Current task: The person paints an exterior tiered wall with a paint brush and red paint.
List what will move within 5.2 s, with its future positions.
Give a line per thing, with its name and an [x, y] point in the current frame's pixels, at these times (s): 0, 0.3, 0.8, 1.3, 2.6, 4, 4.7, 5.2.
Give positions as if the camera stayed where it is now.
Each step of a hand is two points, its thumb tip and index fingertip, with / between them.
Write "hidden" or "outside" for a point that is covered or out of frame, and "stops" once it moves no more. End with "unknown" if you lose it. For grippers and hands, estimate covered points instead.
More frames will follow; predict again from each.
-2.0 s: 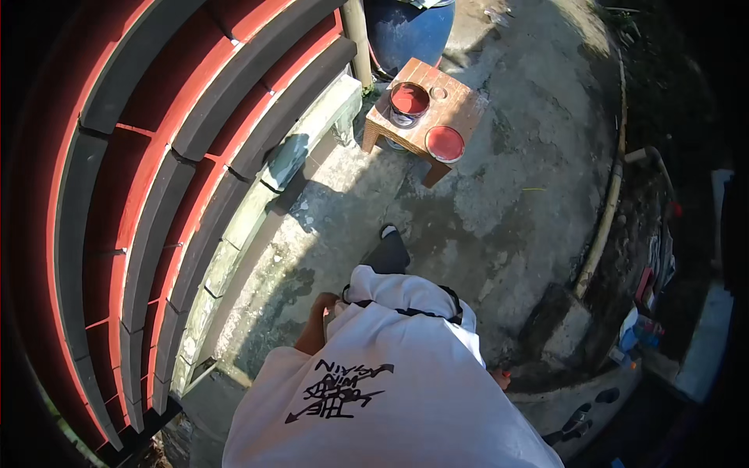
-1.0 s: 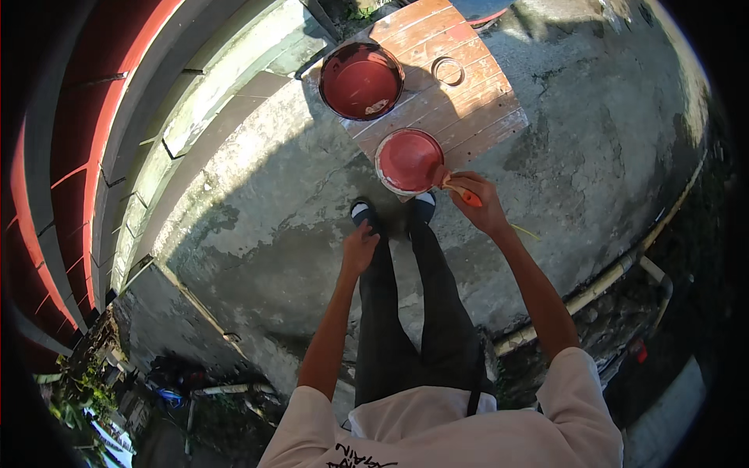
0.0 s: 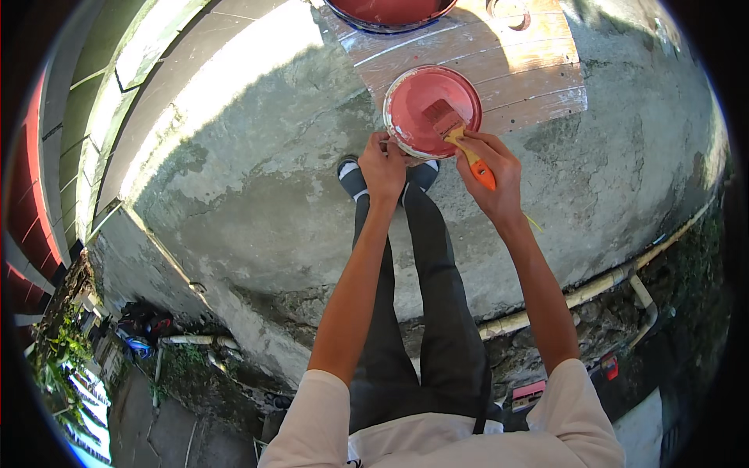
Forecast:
paint brush with orange handle: [460, 142] [481, 144] [489, 161] [491, 165] [484, 169] [489, 156] [468, 138] hidden
left hand: [391, 139]/[391, 138] [390, 138]/[391, 139] [391, 140]/[393, 138] [393, 139]/[394, 139] [393, 139]/[395, 140] [351, 183]/[350, 182] [292, 312]/[295, 307] [246, 306]/[252, 300]
right hand: [462, 154]/[462, 138] [484, 154]/[485, 138] [492, 172]/[492, 158] [492, 177]/[493, 163] [484, 175]/[489, 160] [498, 160]/[496, 147] [498, 184]/[480, 120] unknown

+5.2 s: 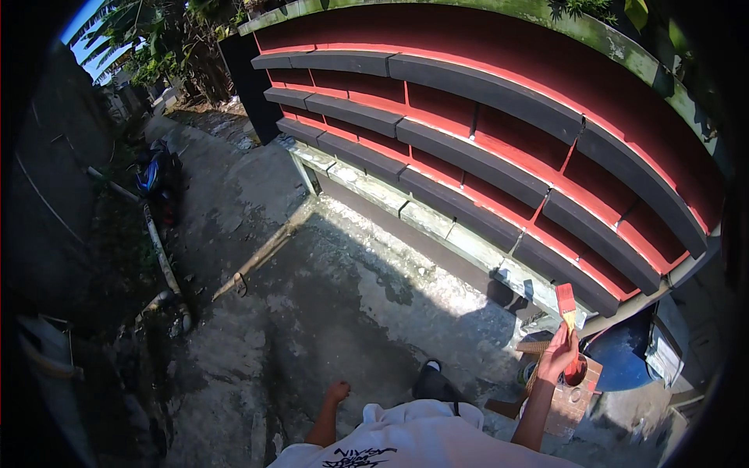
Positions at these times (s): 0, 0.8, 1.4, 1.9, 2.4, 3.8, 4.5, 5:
paint brush with orange handle: [569, 318] [479, 175] [450, 153] [447, 149] [414, 136] [392, 127] [469, 156] [423, 136]
left hand: [349, 385]/[349, 387] [331, 300]/[329, 300] [358, 144]/[359, 128] [364, 148]/[367, 120] stops
right hand: [575, 334]/[570, 324] [488, 183]/[488, 178] [445, 159]/[456, 156] [440, 155]/[448, 150] [409, 140]/[415, 133] [390, 132]/[397, 125] [461, 160]/[471, 156] [423, 144]/[430, 137]

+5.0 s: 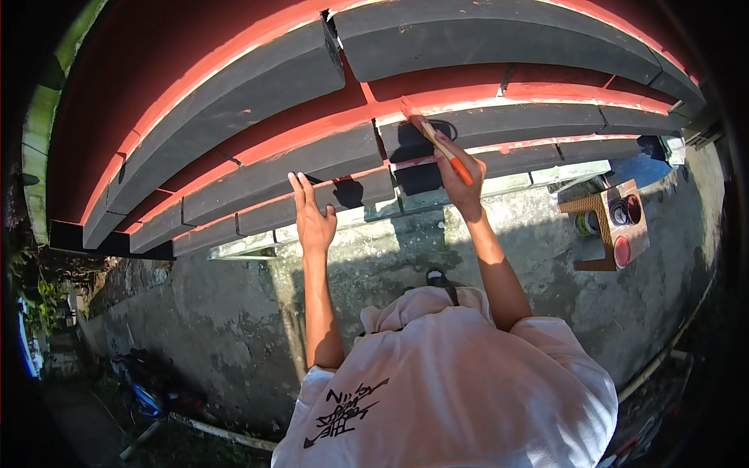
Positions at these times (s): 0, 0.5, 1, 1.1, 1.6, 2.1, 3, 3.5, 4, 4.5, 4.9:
paint brush with orange handle: [433, 137] [476, 126] [369, 148] [353, 152] [289, 180] [357, 154] [313, 174] [282, 179] [334, 158] [252, 186] [306, 166]
left hand: [328, 207]/[301, 172] [328, 205]/[300, 170] [287, 214]/[262, 184] [277, 215]/[250, 187] [271, 222]/[246, 193] stops
right hand: [445, 149]/[447, 132] [474, 141]/[480, 127] [366, 158]/[367, 144] [350, 164]/[352, 150] [287, 191]/[284, 179] [355, 162]/[359, 149] [316, 182]/[318, 169] [281, 181]/[285, 174] [330, 167]/[337, 157] [257, 193]/[260, 184] [303, 171]/[308, 161]

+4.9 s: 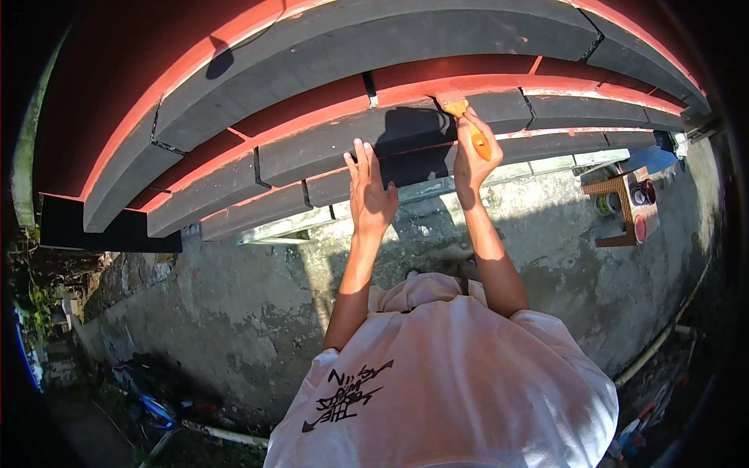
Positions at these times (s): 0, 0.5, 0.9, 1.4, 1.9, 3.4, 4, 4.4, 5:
paint brush with orange handle: [463, 119] [425, 131] [469, 118] [519, 115] [493, 117] [490, 119] [383, 139] [460, 119] [413, 131]
left hand: [387, 186]/[366, 145] [388, 187]/[368, 145] [385, 187]/[366, 145] [386, 188]/[366, 145] [385, 188]/[363, 146] [385, 186]/[360, 146] [361, 192]/[334, 155] unknown
right hand: [461, 124]/[465, 115] [422, 143]/[423, 129] [469, 129]/[470, 117] [509, 126]/[513, 116] [486, 129]/[486, 121] [494, 129]/[496, 123] [391, 154]/[390, 139] [458, 131]/[457, 117] [413, 143]/[413, 129]

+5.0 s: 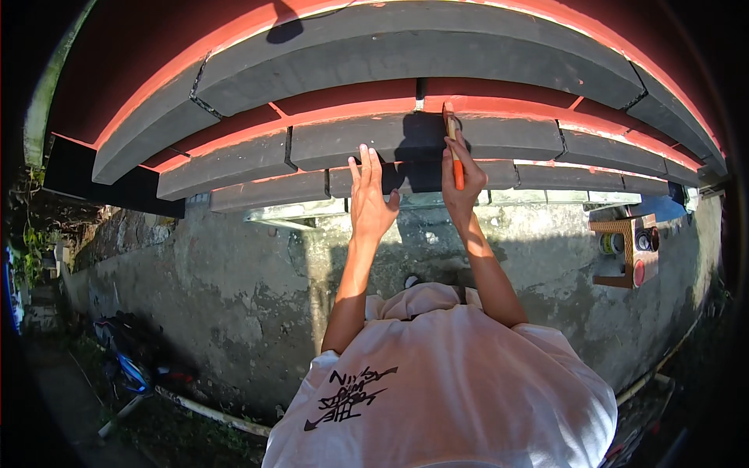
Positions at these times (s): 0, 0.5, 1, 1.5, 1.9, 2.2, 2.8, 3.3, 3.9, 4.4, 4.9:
paint brush with orange handle: [452, 140] [446, 149] [456, 136] [506, 142] [461, 142] [440, 143] [441, 142] [537, 144] [565, 151] [475, 134] [616, 230]
left hand: [391, 193]/[371, 149] [391, 193]/[370, 149] [388, 193]/[370, 150] [391, 192]/[369, 149] [392, 192]/[373, 149] [389, 190]/[370, 148] [387, 189]/[370, 148] [387, 190]/[369, 148] [388, 190]/[370, 148] [388, 189]/[369, 148] [405, 221]/[391, 187]
right hand: [450, 152]/[452, 139] [444, 162]/[444, 149] [454, 147]/[454, 136] [503, 157]/[506, 146] [453, 154]/[452, 143] [444, 157]/[441, 147] [448, 156]/[447, 145] [530, 156]/[533, 149] [550, 158]/[554, 152] [472, 152]/[473, 142] [618, 240]/[618, 237]

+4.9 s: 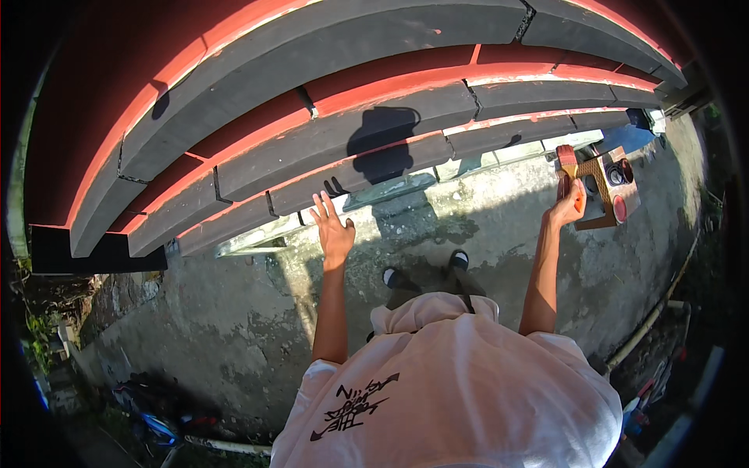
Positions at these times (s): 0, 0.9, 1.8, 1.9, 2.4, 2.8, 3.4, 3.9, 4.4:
paint brush with orange handle: [571, 174] [514, 352] [572, 345] [603, 334] [635, 266] [625, 216] [624, 215] [628, 221] [626, 212]
left hand: [348, 222]/[325, 193] [473, 229]/[466, 216] [523, 217]/[515, 211] [558, 212]/[548, 208] [595, 234]/[589, 230] [606, 225]/[600, 226] stops
right hand: [576, 184]/[576, 182] [513, 347]/[510, 349] [575, 338]/[569, 344] [606, 330]/[601, 335] [635, 268]/[634, 266] [625, 223]/[625, 216] [624, 220]/[624, 214] [628, 224]/[629, 219] [627, 216]/[626, 210]

